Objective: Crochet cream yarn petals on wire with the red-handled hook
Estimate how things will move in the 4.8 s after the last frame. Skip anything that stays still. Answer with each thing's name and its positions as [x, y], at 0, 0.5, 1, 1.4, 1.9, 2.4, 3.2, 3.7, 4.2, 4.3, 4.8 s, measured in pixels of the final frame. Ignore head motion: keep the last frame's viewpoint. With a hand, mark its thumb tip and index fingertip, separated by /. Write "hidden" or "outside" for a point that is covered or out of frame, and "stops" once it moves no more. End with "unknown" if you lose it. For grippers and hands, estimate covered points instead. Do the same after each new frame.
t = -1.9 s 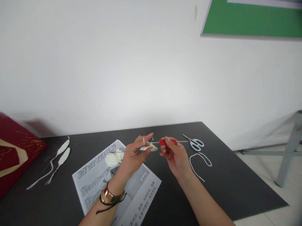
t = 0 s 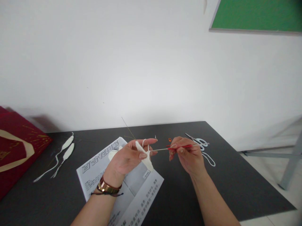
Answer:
red-handled crochet hook: [179, 148] [177, 145] [167, 141] [165, 141] [166, 144] [167, 143] [167, 144] [167, 144] [169, 141] [170, 140] [171, 140]
cream crocheted petal on wire: [145, 156] [148, 160] [153, 147] [153, 146] [152, 146] [154, 145] [152, 144] [152, 143] [153, 145] stops
left hand: [146, 156]/[154, 140] [151, 162]/[155, 150] [156, 147]/[157, 135] [157, 144]/[152, 131] [153, 144]/[154, 136] [150, 142]/[149, 132] [156, 145]/[148, 131] [155, 145]/[149, 131] [157, 149]/[152, 132] [158, 149]/[153, 132] [158, 147]/[151, 130]
right hand: [178, 149]/[176, 148] [178, 141]/[174, 145] [168, 137]/[163, 139] [161, 141]/[161, 138] [160, 144]/[162, 141] [162, 142]/[164, 140] [160, 143]/[163, 140] [161, 142]/[163, 140] [166, 139]/[166, 138] [168, 137]/[167, 138] [170, 137]/[168, 137]

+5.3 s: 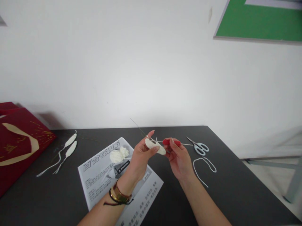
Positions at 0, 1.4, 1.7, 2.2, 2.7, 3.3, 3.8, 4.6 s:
red-handled crochet hook: [172, 143] [178, 143] [175, 150] [176, 144] [185, 149] [189, 152] [181, 147] [187, 152]
cream crocheted petal on wire: [155, 146] [156, 149] [154, 148] [154, 150] [156, 159] [155, 158] stops
left hand: [159, 146]/[153, 131] [159, 149]/[152, 130] [157, 147]/[148, 129] [158, 150]/[154, 130] [162, 160]/[161, 139] [160, 159]/[160, 138] [160, 160]/[157, 136] [160, 157]/[159, 137]
right hand: [172, 140]/[168, 140] [177, 140]/[174, 140] [169, 148]/[166, 145] [176, 142]/[173, 143] [184, 148]/[180, 151] [184, 153]/[180, 154] [181, 143]/[178, 147] [182, 149]/[179, 151]

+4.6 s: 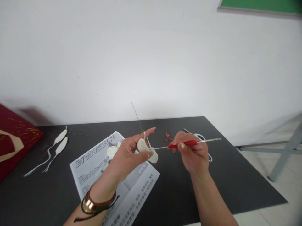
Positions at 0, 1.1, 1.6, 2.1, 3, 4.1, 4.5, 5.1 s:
red-handled crochet hook: [183, 144] [167, 158] [168, 157] [167, 158] [179, 156] [176, 135] [178, 136] [180, 138]
cream crocheted petal on wire: [148, 151] [145, 137] [146, 139] [146, 138] [147, 141] [153, 146] [150, 149] [150, 151]
left hand: [154, 151]/[153, 129] [147, 137]/[137, 120] [148, 139]/[139, 120] [148, 138]/[135, 118] [150, 142]/[150, 141] [155, 147]/[155, 131] [153, 147]/[154, 130] [152, 149]/[154, 131]
right hand: [178, 142]/[175, 144] [160, 157]/[153, 152] [162, 153]/[157, 148] [162, 154]/[155, 149] [169, 152]/[164, 150] [175, 131]/[171, 135] [177, 132]/[174, 135] [178, 134]/[176, 138]

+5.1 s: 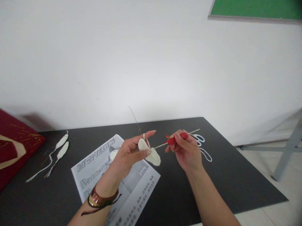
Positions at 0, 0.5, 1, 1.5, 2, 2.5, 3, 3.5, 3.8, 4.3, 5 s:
red-handled crochet hook: [177, 139] [176, 139] [166, 138] [166, 138] [164, 139] [171, 138] [174, 140] [174, 140] [174, 140] [173, 139] [171, 140]
cream crocheted petal on wire: [149, 153] [150, 152] [145, 144] [146, 145] [146, 148] [147, 151] [146, 153] stops
left hand: [151, 151]/[153, 132] [153, 150]/[154, 133] [151, 143]/[147, 125] [151, 145]/[149, 128] [153, 149]/[150, 128] [153, 150]/[151, 130] [150, 153]/[152, 135] [149, 151]/[151, 133] [150, 150]/[151, 133] [149, 153]/[152, 134] [151, 150]/[152, 133]
right hand: [176, 135]/[174, 139] [174, 135]/[171, 140] [166, 134]/[162, 137] [166, 134]/[163, 137] [164, 135]/[162, 139] [170, 134]/[167, 137] [172, 136]/[169, 140] [171, 136]/[169, 140] [171, 136]/[169, 140] [171, 136]/[168, 140] [168, 136]/[166, 140]

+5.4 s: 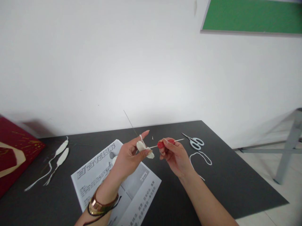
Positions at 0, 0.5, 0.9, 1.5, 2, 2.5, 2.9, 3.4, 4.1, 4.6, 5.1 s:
red-handled crochet hook: [166, 143] [166, 142] [167, 142] [165, 143] [168, 155] [173, 149] [174, 149] [165, 142] [162, 161] [170, 147] [174, 147]
cream crocheted petal on wire: [145, 149] [147, 146] [146, 149] [148, 147] [146, 148] [142, 152] [141, 157] [144, 150] [145, 146] [145, 151] [142, 158]
left hand: [151, 149]/[147, 131] [151, 146]/[147, 131] [152, 148]/[150, 135] [152, 146]/[144, 130] [148, 147]/[145, 128] [144, 151]/[144, 130] [143, 157]/[147, 135] [149, 151]/[151, 139] [152, 147]/[146, 130] [146, 151]/[146, 133] [143, 157]/[148, 138]
right hand: [165, 140]/[161, 142] [166, 139]/[161, 140] [166, 140]/[162, 142] [163, 140]/[159, 141] [161, 152]/[158, 149] [168, 150]/[165, 148] [171, 150]/[168, 149] [165, 140]/[163, 140] [158, 161]/[152, 155] [167, 147]/[165, 146] [173, 147]/[170, 147]

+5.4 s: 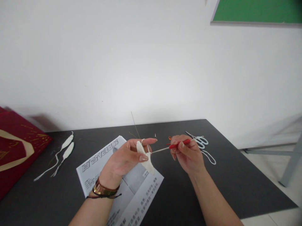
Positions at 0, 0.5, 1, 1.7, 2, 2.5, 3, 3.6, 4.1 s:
red-handled crochet hook: [179, 144] [168, 140] [167, 141] [170, 139] [169, 144] [170, 140] [176, 142] [180, 145] [175, 153]
cream crocheted petal on wire: [145, 158] [153, 146] [153, 151] [154, 147] [152, 145] [151, 147] [154, 154] [152, 154] [148, 148]
left hand: [148, 159]/[155, 142] [158, 147]/[157, 132] [156, 148]/[156, 145] [156, 146]/[153, 130] [154, 144]/[153, 134] [155, 145]/[153, 132] [157, 155]/[158, 140] [155, 154]/[155, 138] [153, 148]/[150, 134]
right hand: [179, 142]/[176, 144] [168, 137]/[163, 138] [166, 137]/[162, 140] [169, 136]/[165, 137] [165, 143]/[162, 141] [170, 138]/[166, 139] [175, 139]/[172, 144] [177, 143]/[172, 146] [166, 152]/[162, 151]

